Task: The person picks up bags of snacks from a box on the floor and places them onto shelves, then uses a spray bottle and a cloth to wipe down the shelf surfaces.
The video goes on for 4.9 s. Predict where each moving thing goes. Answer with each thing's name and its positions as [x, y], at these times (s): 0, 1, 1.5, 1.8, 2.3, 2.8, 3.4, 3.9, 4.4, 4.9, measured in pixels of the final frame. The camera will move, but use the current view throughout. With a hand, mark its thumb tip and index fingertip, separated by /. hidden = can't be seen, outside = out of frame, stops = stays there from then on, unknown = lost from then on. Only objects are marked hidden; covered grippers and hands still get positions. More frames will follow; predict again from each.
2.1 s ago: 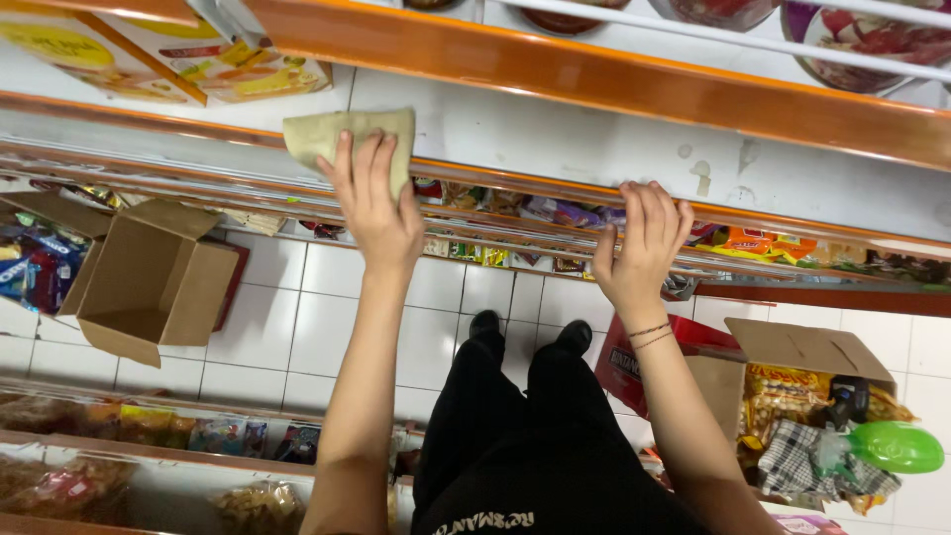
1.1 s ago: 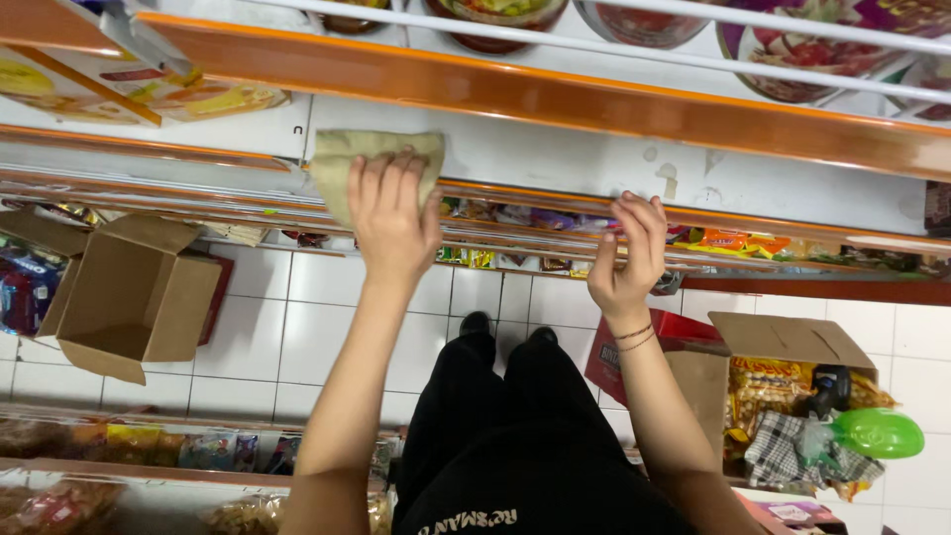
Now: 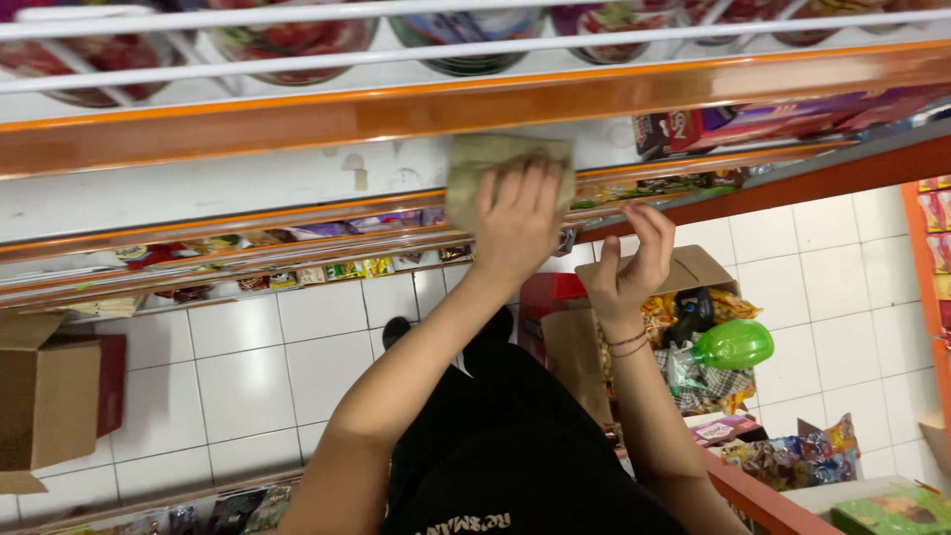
olive-green cloth: [508, 171] [625, 183] [545, 198] [695, 172] [663, 180] [534, 189] [496, 224] [481, 221] [160, 260] outside
left hand: [553, 203]/[551, 161] [622, 212]/[644, 193] [559, 216]/[606, 187] [694, 203]/[717, 185] [655, 212]/[674, 196] [568, 222]/[581, 171] [534, 239]/[539, 195] [503, 239]/[514, 199] [203, 281]/[186, 240] outside
right hand: [614, 235]/[627, 207] [703, 248]/[716, 221] [741, 247]/[759, 219] [765, 240]/[787, 214] [752, 250]/[770, 221] [649, 215]/[651, 172] [655, 230]/[647, 194] [639, 223]/[641, 187] [380, 246]/[352, 227] [187, 263]/[135, 237]

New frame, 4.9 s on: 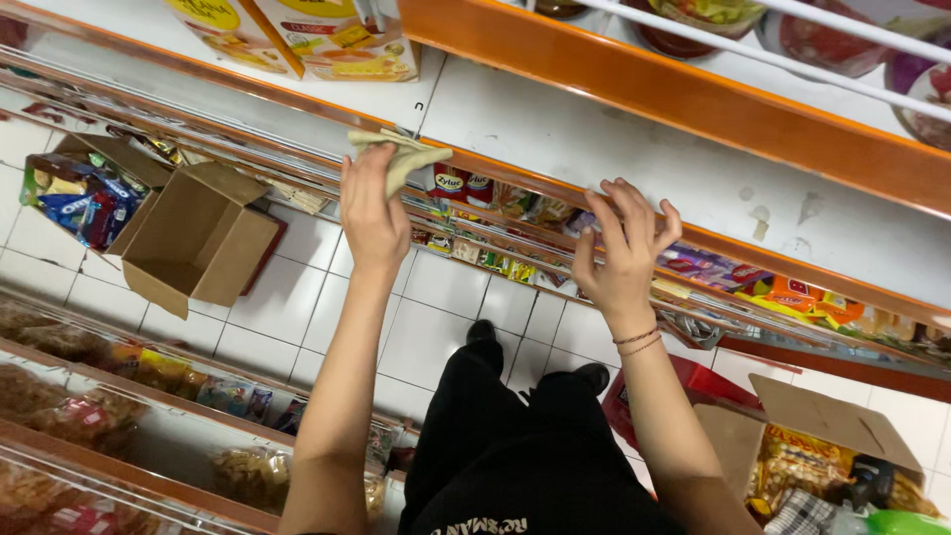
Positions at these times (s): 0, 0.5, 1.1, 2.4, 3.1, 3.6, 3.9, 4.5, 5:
olive-green cloth: [398, 158] [501, 160] [542, 186] [609, 217] [905, 320] outside outside outside outside
left hand: [389, 188]/[387, 148] [528, 189]/[515, 148] [542, 225]/[571, 203] [604, 238]/[653, 229] [859, 334]/[882, 327] outside outside outside outside
right hand: [592, 231]/[589, 197] [610, 229]/[612, 192] [600, 250]/[600, 218] [697, 284]/[714, 257] outside outside outside outside outside

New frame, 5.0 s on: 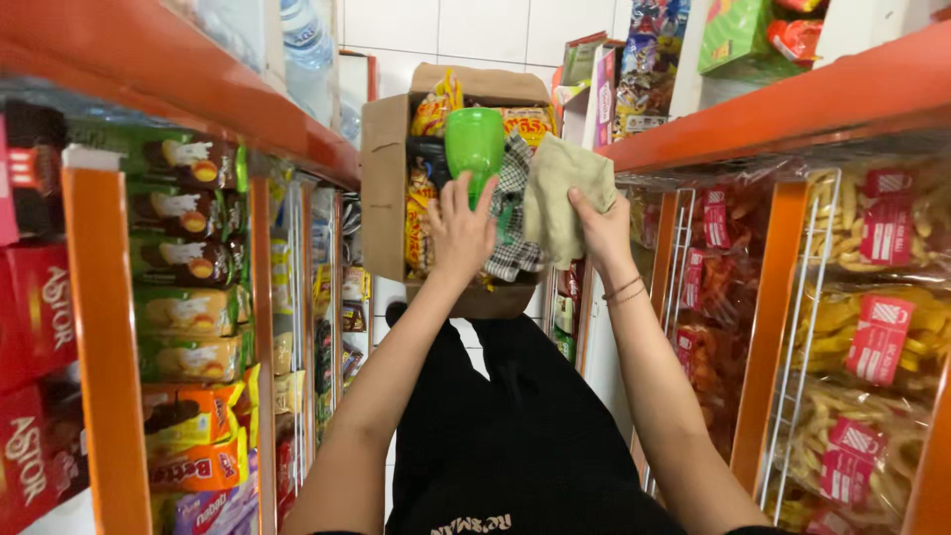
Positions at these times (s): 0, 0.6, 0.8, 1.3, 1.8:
olive-green cloth: [565, 193] [533, 160] [493, 152] [508, 158] [508, 158]
green spray bottle: [474, 153] [462, 152] [426, 154] [460, 145] [469, 144]
black-and-white checkered cloth: [514, 223] [514, 223] [514, 223] [517, 227] [570, 229]
left hand: [491, 217]/[477, 172] [468, 199]/[428, 143] [448, 203]/[397, 152] [471, 193]/[437, 135] [478, 201]/[450, 143]
right hand: [570, 192]/[572, 179] [544, 154]/[539, 144] [508, 143]/[511, 136] [511, 217]/[543, 164] [589, 215]/[578, 204]

